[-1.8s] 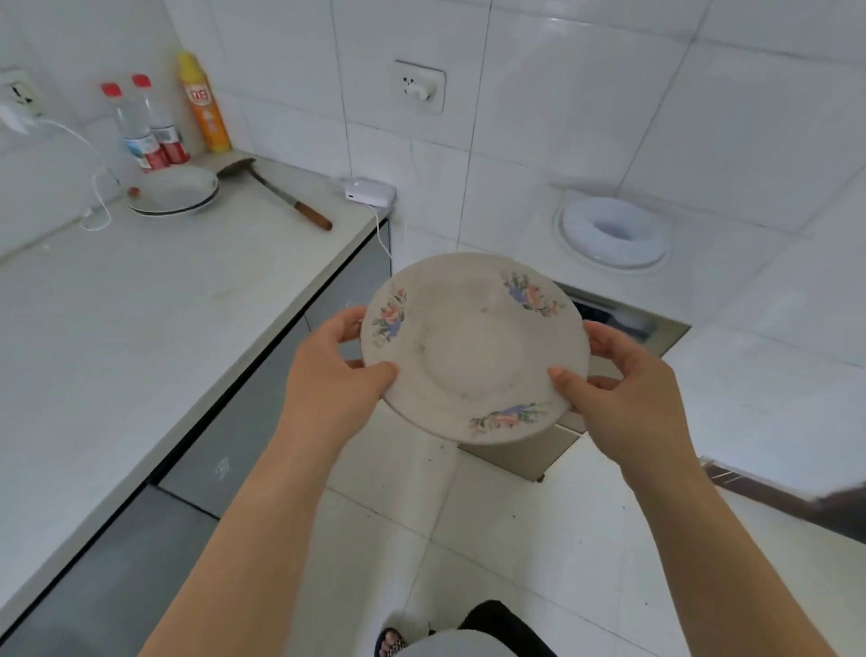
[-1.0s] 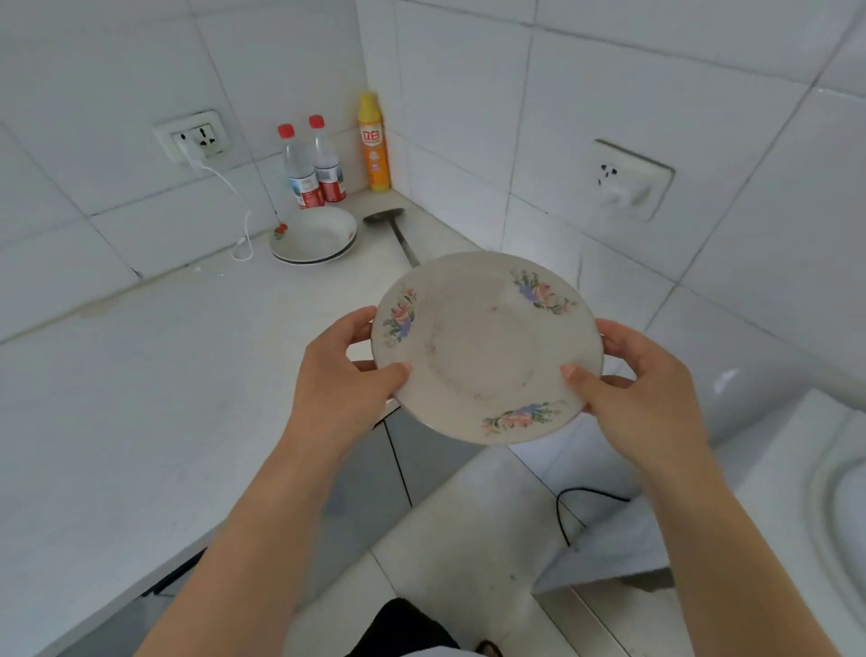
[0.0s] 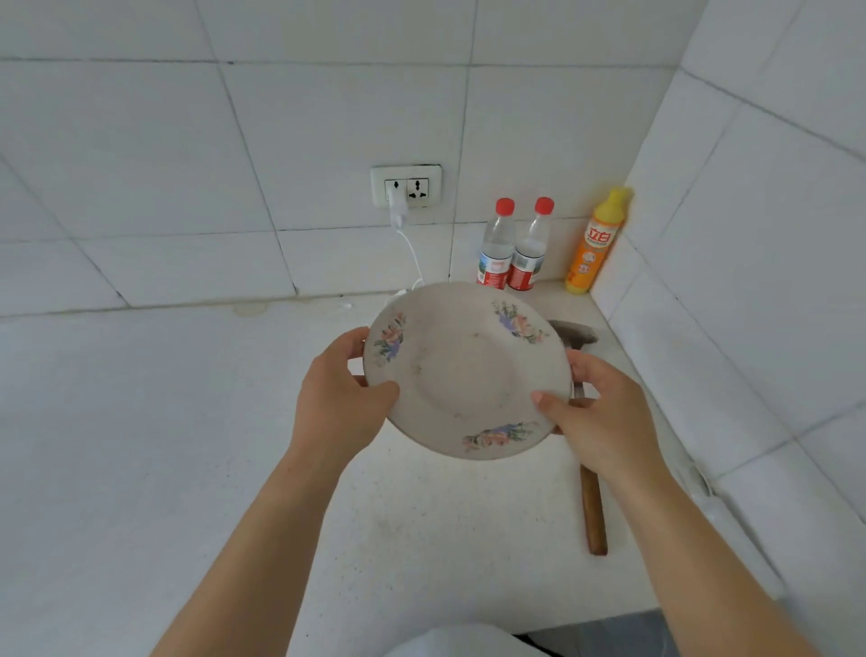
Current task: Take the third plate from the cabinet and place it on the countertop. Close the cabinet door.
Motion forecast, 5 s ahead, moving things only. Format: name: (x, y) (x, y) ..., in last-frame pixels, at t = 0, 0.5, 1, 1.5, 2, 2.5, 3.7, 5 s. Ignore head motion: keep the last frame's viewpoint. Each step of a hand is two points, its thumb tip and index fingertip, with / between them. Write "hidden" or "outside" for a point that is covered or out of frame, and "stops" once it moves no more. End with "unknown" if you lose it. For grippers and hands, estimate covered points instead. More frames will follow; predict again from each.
white plate with pink and blue flowers: (467, 370) (502, 338) (504, 323) (491, 317) (484, 318) (482, 320) (502, 307) hidden
left hand: (392, 383)/(383, 329) (441, 368)/(444, 324) (461, 349)/(452, 322) (454, 340)/(443, 317) (448, 336)/(440, 314) (445, 340)/(432, 315) (466, 349)/(444, 337) outside
right hand: (533, 393)/(549, 350) (547, 349)/(551, 314) (540, 331)/(540, 313) (526, 327)/(528, 311) (517, 336)/(522, 317) (516, 336)/(522, 314) (507, 331)/(506, 312) outside

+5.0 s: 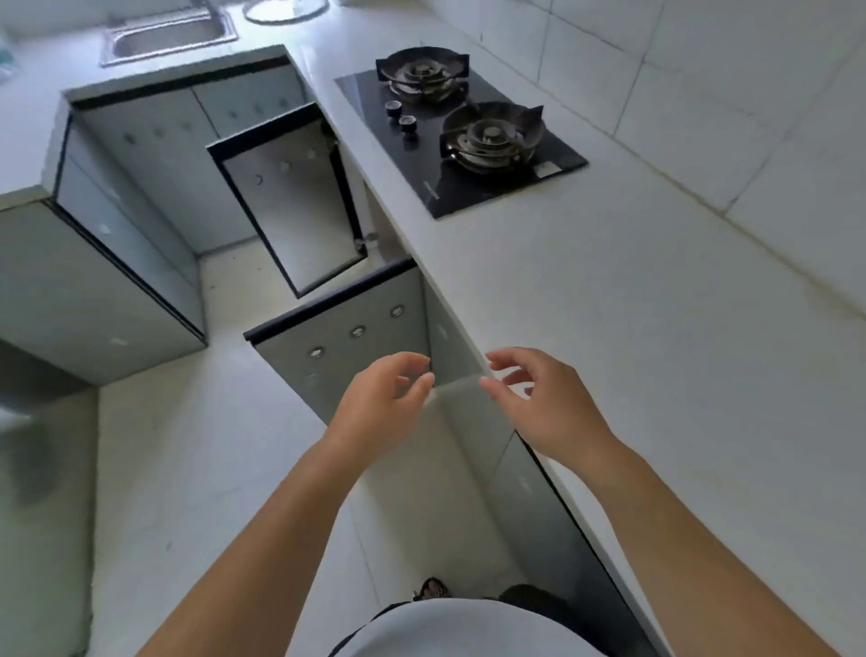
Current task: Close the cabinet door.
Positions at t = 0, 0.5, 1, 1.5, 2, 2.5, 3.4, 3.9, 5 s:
gray cabinet door with black trim: (349, 345) (349, 345) (333, 315) (342, 326) (338, 310) (347, 268) (369, 265) (378, 272) (382, 269)
left hand: (429, 370)/(432, 357) (295, 331)/(296, 323) (294, 303)/(290, 296) (286, 312)/(288, 308) (274, 280)/(278, 280) (295, 219)/(302, 210) (283, 190)/(298, 186) (275, 180)/(288, 175) (237, 102)/(250, 102)
right hand: (481, 375)/(482, 352) (353, 324)/(351, 310) (333, 287)/(330, 278) (334, 294)/(335, 290) (320, 271)/(326, 269) (330, 226)/(333, 224) (304, 213)/(310, 205) (321, 200)/(327, 200) (247, 111)/(261, 115)

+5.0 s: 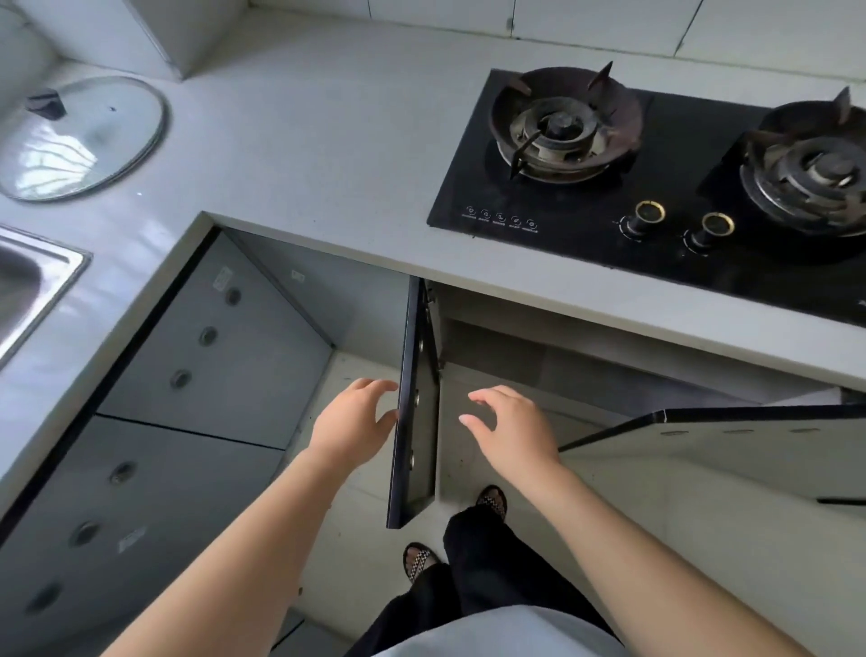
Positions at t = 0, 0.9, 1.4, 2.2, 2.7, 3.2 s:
gray cabinet door with black trim: (418, 406) (424, 414) (424, 407) (462, 399) (487, 369) (491, 361)
left hand: (396, 403)/(395, 377) (415, 378)/(434, 366) (411, 390)/(424, 383) (481, 383)/(485, 366) (525, 381)/(541, 340) (537, 375)/(563, 340)
right hand: (464, 408)/(469, 388) (439, 406)/(461, 398) (398, 432)/(425, 431) (509, 444)/(516, 433) (600, 417)/(614, 391) (599, 411)/(630, 381)

